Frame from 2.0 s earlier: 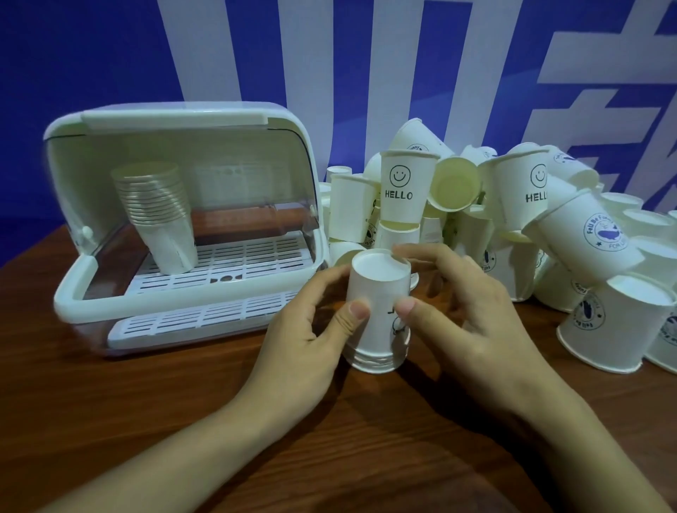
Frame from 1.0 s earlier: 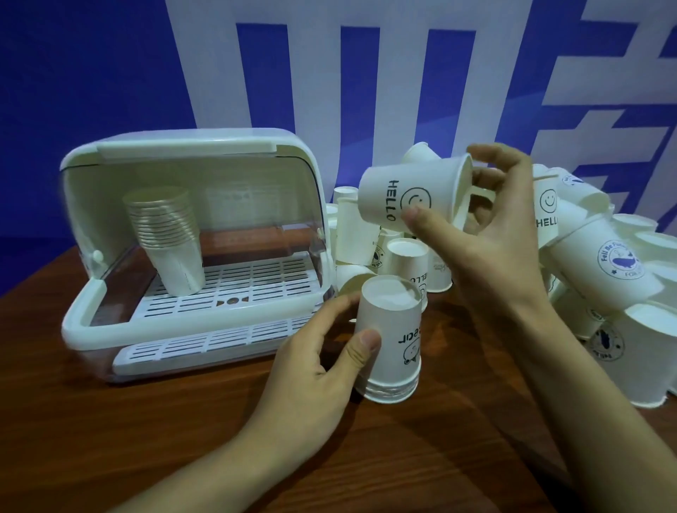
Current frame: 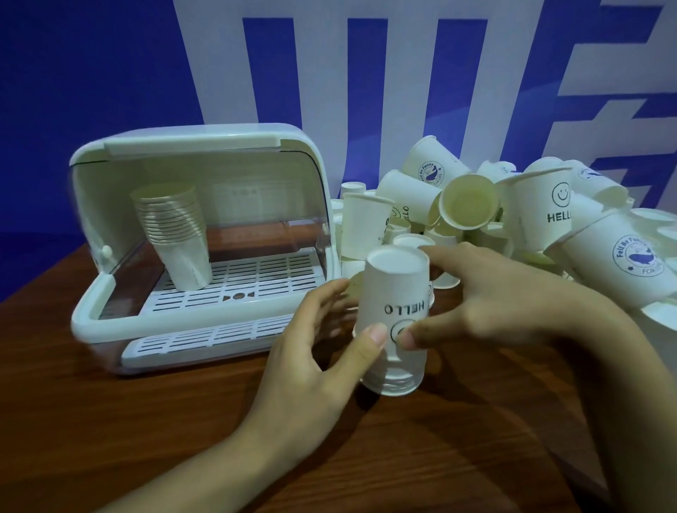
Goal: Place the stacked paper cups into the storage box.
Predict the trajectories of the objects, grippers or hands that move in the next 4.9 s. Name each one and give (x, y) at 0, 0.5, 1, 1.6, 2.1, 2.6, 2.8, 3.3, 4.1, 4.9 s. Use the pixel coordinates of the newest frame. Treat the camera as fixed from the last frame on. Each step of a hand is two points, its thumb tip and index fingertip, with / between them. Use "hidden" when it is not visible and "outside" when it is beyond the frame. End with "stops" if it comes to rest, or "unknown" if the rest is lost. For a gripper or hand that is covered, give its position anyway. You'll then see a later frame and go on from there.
stack of white paper cups: (392, 344) (383, 336) (384, 335) (387, 337) (385, 330) (388, 324) (390, 326) (392, 325) (393, 325) (388, 337)
HELLO smiley paper cup: (394, 299) (384, 321) (384, 321) (387, 326) hidden hidden hidden hidden hidden hidden
HELLO smiley paper cup: (415, 248) (415, 248) (422, 269) (420, 230) (390, 291) (394, 304) (401, 306) (400, 301) (402, 298) hidden
NICE DAY percent paper cup: (364, 225) (364, 225) (364, 225) (364, 225) (364, 225) (364, 225) (364, 225) (398, 203) (387, 214) (389, 279)
left hand: (380, 340)/(355, 281) (383, 324)/(365, 277) (383, 323)/(366, 277) (390, 337)/(375, 283) (392, 340)/(366, 281) (394, 343)/(375, 290) (400, 346)/(378, 288) (400, 347)/(375, 282) (403, 350)/(386, 298) (418, 368)/(350, 270)
right hand: (395, 346)/(391, 288) (419, 269)/(408, 262) (411, 278)/(418, 235) (418, 216)/(436, 170) (376, 309)/(377, 261) (429, 211)/(401, 229) (409, 205)/(386, 198) (404, 232)/(416, 225) (405, 231)/(419, 187) (396, 313)/(386, 259)

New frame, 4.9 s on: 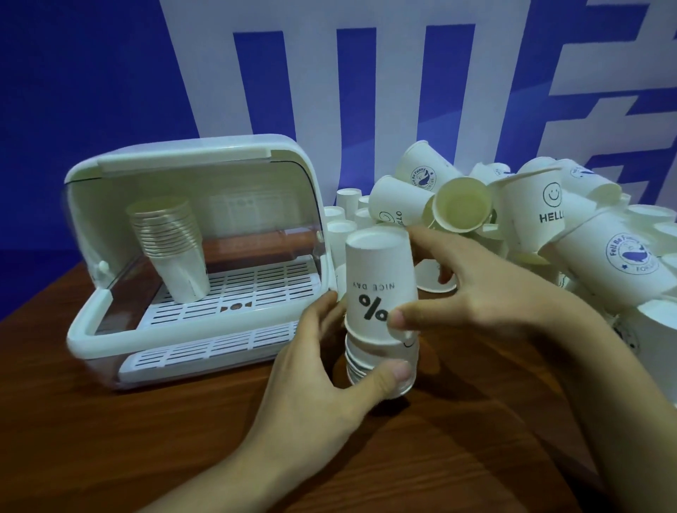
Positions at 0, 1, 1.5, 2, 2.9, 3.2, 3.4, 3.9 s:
stack of white paper cups: (382, 344) (383, 329) (385, 328) (384, 328) (384, 331) (384, 329) (384, 330) (388, 333)
NICE DAY percent paper cup: (381, 286) (383, 309) (387, 309) (385, 309) stops
HELLO smiley paper cup: (461, 205) (461, 205) (461, 205) (471, 209) (364, 200) (316, 253) (274, 276) (283, 272)
left hand: (411, 375)/(343, 277) (390, 354)/(368, 288) (392, 357)/(366, 289) (393, 356)/(371, 290) (393, 354)/(377, 297) (392, 358)/(377, 296) (392, 356)/(377, 299) (387, 353)/(373, 296)
right hand: (388, 320)/(378, 265) (420, 256)/(414, 240) (441, 250)/(446, 215) (449, 258)/(448, 257) (407, 206)/(400, 194) (423, 211)/(433, 227) (383, 220)/(373, 206) (279, 237)/(285, 231)

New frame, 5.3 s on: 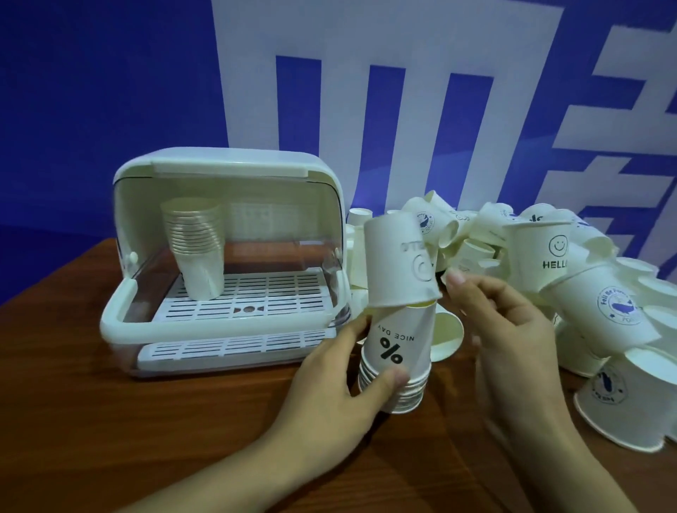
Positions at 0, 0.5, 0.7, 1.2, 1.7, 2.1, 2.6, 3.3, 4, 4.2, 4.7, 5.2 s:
stack of white paper cups: (398, 351) (397, 359) (397, 345) (399, 345) (401, 344) (401, 348) (399, 347) (405, 341) (407, 340) (409, 341) (406, 348) (388, 342)
NICE DAY percent paper cup: (401, 336) (397, 356) hidden hidden hidden hidden hidden hidden hidden hidden hidden hidden
HELLO smiley paper cup: (400, 260) (406, 298) (400, 324) (402, 323) (406, 321) (404, 333) hidden hidden hidden hidden hidden hidden
paper cup with blue logo: (601, 309) (601, 309) (601, 309) (610, 292) (618, 275) (457, 276) (407, 310) (408, 318) (411, 319) (413, 318) hidden hidden
HELLO smiley paper cup: hidden hidden (527, 323) (527, 323) (527, 323) hidden hidden hidden (497, 315) (490, 264) (416, 300) (393, 318)
left hand: (408, 372)/(379, 304) (412, 371)/(390, 305) (412, 385)/(372, 309) (403, 369)/(390, 323) (405, 368)/(392, 316) (408, 367)/(394, 313) (417, 378)/(359, 297) (398, 354)/(387, 324) (400, 356)/(392, 315) (402, 356)/(393, 321) (422, 385)/(370, 299) (416, 380)/(398, 321)
right hand: (450, 274)/(450, 282) (402, 314)/(414, 273) (396, 335)/(407, 303) (517, 255)/(552, 225) (597, 297)/(647, 271) (457, 282)/(457, 236) (388, 306)/(402, 259) (461, 285)/(457, 279) (459, 336)/(483, 309) (509, 261)/(513, 231) (405, 272)/(415, 237) (413, 262)/(404, 270)

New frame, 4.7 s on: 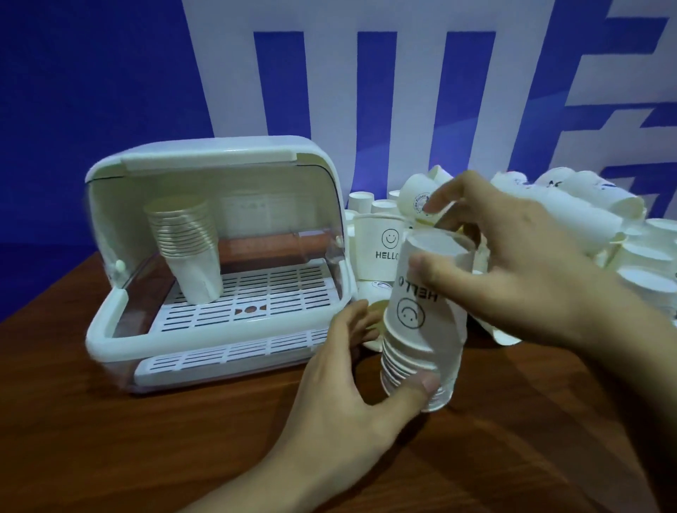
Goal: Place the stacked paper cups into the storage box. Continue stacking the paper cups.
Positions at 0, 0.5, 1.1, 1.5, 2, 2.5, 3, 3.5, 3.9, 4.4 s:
stack of white paper cups: (420, 344) (404, 339) (412, 340) (414, 341) (412, 339) (433, 316) (379, 273) (312, 253) (247, 240) (266, 255)
HELLO smiley paper cup: (428, 291) (403, 313) (410, 315) (412, 315) hidden hidden hidden hidden hidden hidden
paper cup with green print: (497, 302) (497, 302) (467, 274) (459, 194) (409, 311) (448, 280) (428, 262) (340, 299) (267, 282) (278, 293)
left hand: (442, 385)/(376, 290) (434, 379)/(409, 314) (434, 377)/(406, 306) (438, 379)/(409, 310) (446, 397)/(381, 300) (444, 395)/(386, 303) (369, 307)/(269, 237) (369, 299)/(304, 220) (289, 278)/(248, 240) (302, 306)/(269, 283)
right hand: (413, 258)/(421, 217) (422, 246)/(412, 255) (440, 269)/(459, 237) (471, 196)/(532, 133) (411, 274)/(416, 260) (436, 240)/(457, 227) (452, 261)/(439, 240) (362, 322)/(351, 291) (399, 272)/(393, 258) (379, 286)/(386, 289)

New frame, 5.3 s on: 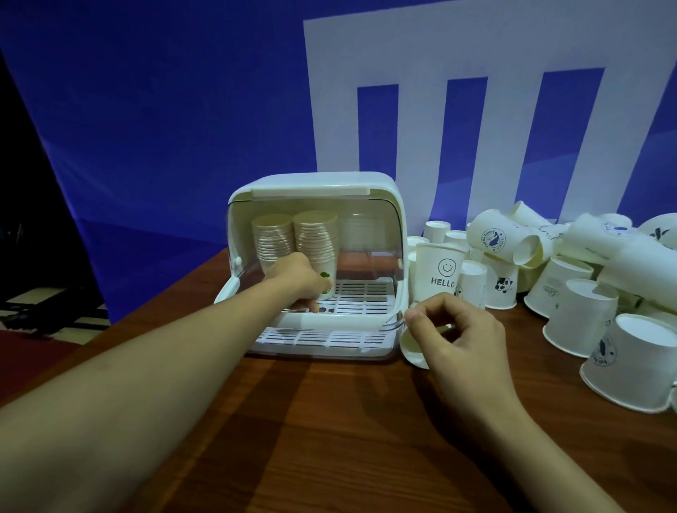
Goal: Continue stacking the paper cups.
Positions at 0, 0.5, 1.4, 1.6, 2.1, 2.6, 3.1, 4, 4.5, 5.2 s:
HELLO smiley paper cup: (438, 272) (438, 272) (418, 254) (390, 270) (381, 296) (383, 307) (409, 323) (452, 334) (453, 331) (449, 338)
paper cup with blue logo: (420, 344) (420, 344) (436, 364) (442, 381) (416, 357) (402, 366) (406, 369) (451, 369) (455, 360) (441, 369)
paper cup with blue logo: (471, 286) (471, 286) (471, 286) (471, 286) (471, 286) (471, 286) (471, 286) (471, 286) (466, 286) (454, 296)
left hand: (329, 279)/(314, 294) (387, 243)/(373, 262) (410, 266)/(409, 260) (373, 277)/(375, 272) (360, 291)/(368, 293) (377, 297)/(386, 294) (388, 321)/(410, 289) (448, 375)/(404, 292) (472, 386)/(423, 351) (470, 390)/(434, 364)
right hand: (408, 309)/(410, 326) (427, 308)/(426, 325) (430, 337)/(441, 322) (446, 357)/(431, 338) (442, 366)/(428, 342) (411, 386)/(415, 355) (398, 395)/(402, 353) (483, 318)/(466, 318) (463, 301)/(489, 304) (441, 325)/(439, 261)

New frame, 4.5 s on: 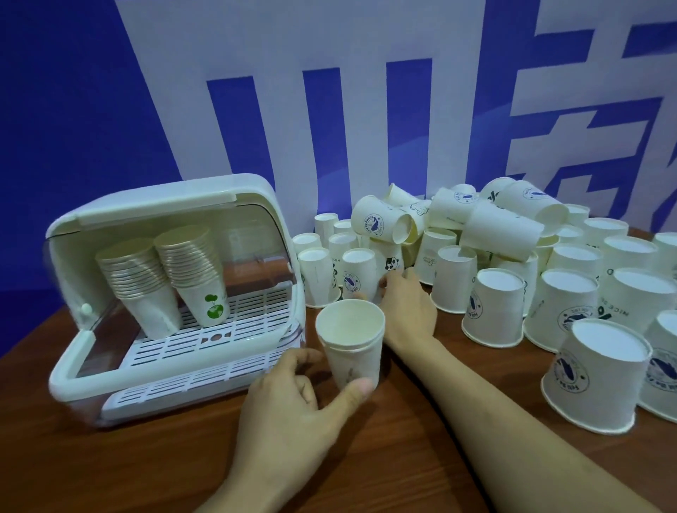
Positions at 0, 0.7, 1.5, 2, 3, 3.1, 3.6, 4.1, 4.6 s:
HELLO smiley paper cup: (350, 328) (348, 335) (338, 335) hidden hidden hidden hidden hidden hidden
paper cup with blue logo: (353, 362) (348, 372) (338, 368) (341, 375) (345, 371) stops
paper cup with blue logo: (360, 275) (350, 288) (337, 278) (338, 328) (341, 324) stops
HELLO smiley paper cup: (501, 231) (501, 231) (501, 231) (501, 231) (501, 231) (501, 231) (501, 231) (501, 231) (420, 346)
left hand: (374, 383)/(327, 356) (375, 384)/(340, 366) (367, 382)/(324, 360) (344, 356)/(330, 344) (329, 335)/(344, 335) (330, 333)/(342, 332) (327, 338)/(342, 338) stops
right hand: (359, 291)/(383, 287) (343, 320)/(328, 257) (341, 287)/(344, 255) (329, 290)/(345, 303) (421, 286)/(430, 278) (422, 278)/(425, 270) (367, 242)/(416, 246) (385, 284)/(412, 273) (394, 321)/(447, 312)

